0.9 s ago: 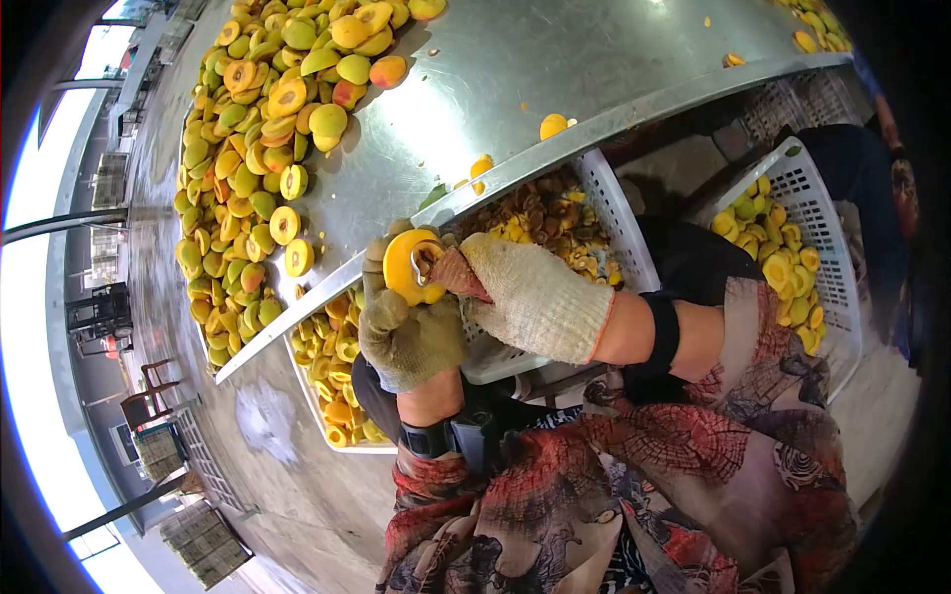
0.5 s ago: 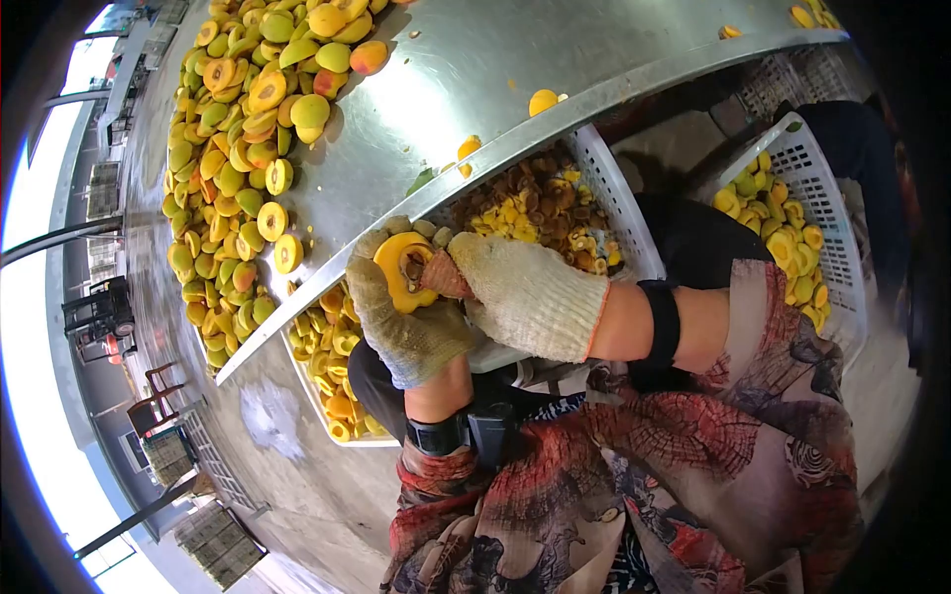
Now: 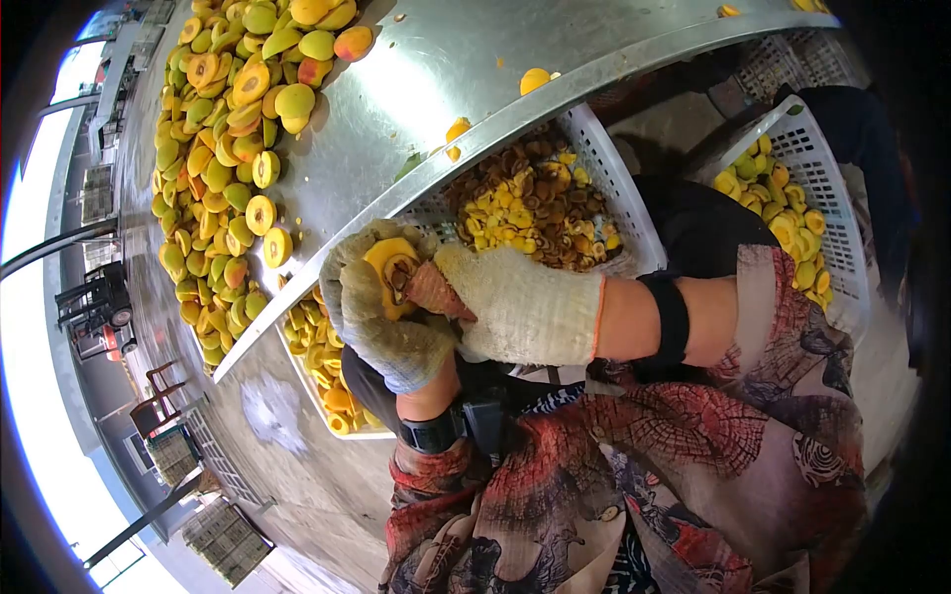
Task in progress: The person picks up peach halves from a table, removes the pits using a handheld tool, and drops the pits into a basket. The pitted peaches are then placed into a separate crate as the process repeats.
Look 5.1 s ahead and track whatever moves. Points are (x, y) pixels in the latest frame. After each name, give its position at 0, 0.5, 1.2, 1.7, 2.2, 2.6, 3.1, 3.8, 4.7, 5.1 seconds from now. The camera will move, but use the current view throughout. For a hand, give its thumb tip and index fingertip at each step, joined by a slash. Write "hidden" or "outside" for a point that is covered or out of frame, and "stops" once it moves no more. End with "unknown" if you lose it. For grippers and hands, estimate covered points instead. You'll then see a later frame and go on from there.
yellow peach half: (391, 276) (404, 279) (412, 285) (404, 282) (388, 277) (299, 354) hidden hidden hidden hidden
yellow peach half: (276, 247) (276, 247) (276, 247) (276, 247) (276, 247) (276, 247) (282, 244) (365, 251) (367, 270) (361, 269)
pitting tool with pink wrapped handle: (431, 290) (439, 307) (440, 332) (438, 334) (432, 281) (459, 265) (457, 276) (438, 221) (447, 227) (440, 265)
left hand: (346, 275)/(366, 236) (366, 278)/(378, 247) (405, 282)/(414, 255) (375, 285)/(400, 249) (336, 258)/(361, 237) (270, 344)/(275, 331) (284, 244)/(265, 240) (391, 260)/(319, 211) (318, 260)/(366, 223) (316, 270)/(357, 233)
right hand: (435, 321)/(432, 290) (463, 346)/(440, 309) (464, 409)/(458, 372) (451, 412)/(461, 396) (455, 272)/(462, 249) (485, 252)/(487, 239) (484, 281)/(481, 257) (421, 287)/(437, 227) (426, 294)/(434, 233) (439, 319)/(441, 259)

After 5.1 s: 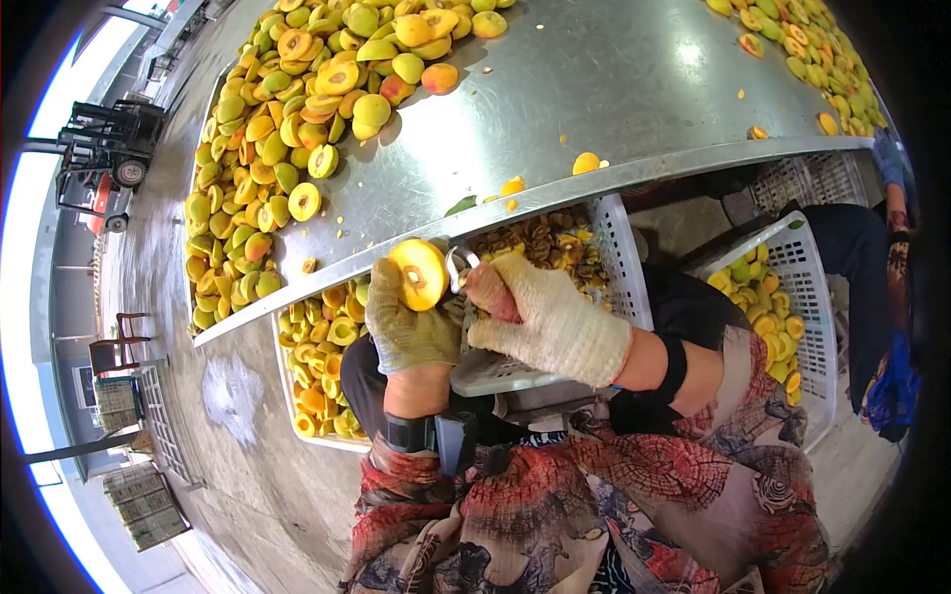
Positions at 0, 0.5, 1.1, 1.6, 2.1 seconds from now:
yellow peach half: (418, 275) (438, 282) (445, 283) (451, 297) (456, 295)
pitting tool with pink wrapped handle: (489, 290) (478, 291) (473, 302) (478, 327) (470, 326)
left hand: (376, 263)/(420, 244) (394, 269)/(420, 245) (412, 287)/(429, 241) (423, 324)/(421, 263) (438, 280)/(450, 255)
right hand: (476, 334)/(490, 285) (491, 318)/(502, 289) (484, 331)/(481, 303) (465, 371)/(477, 350) (473, 370)/(453, 324)

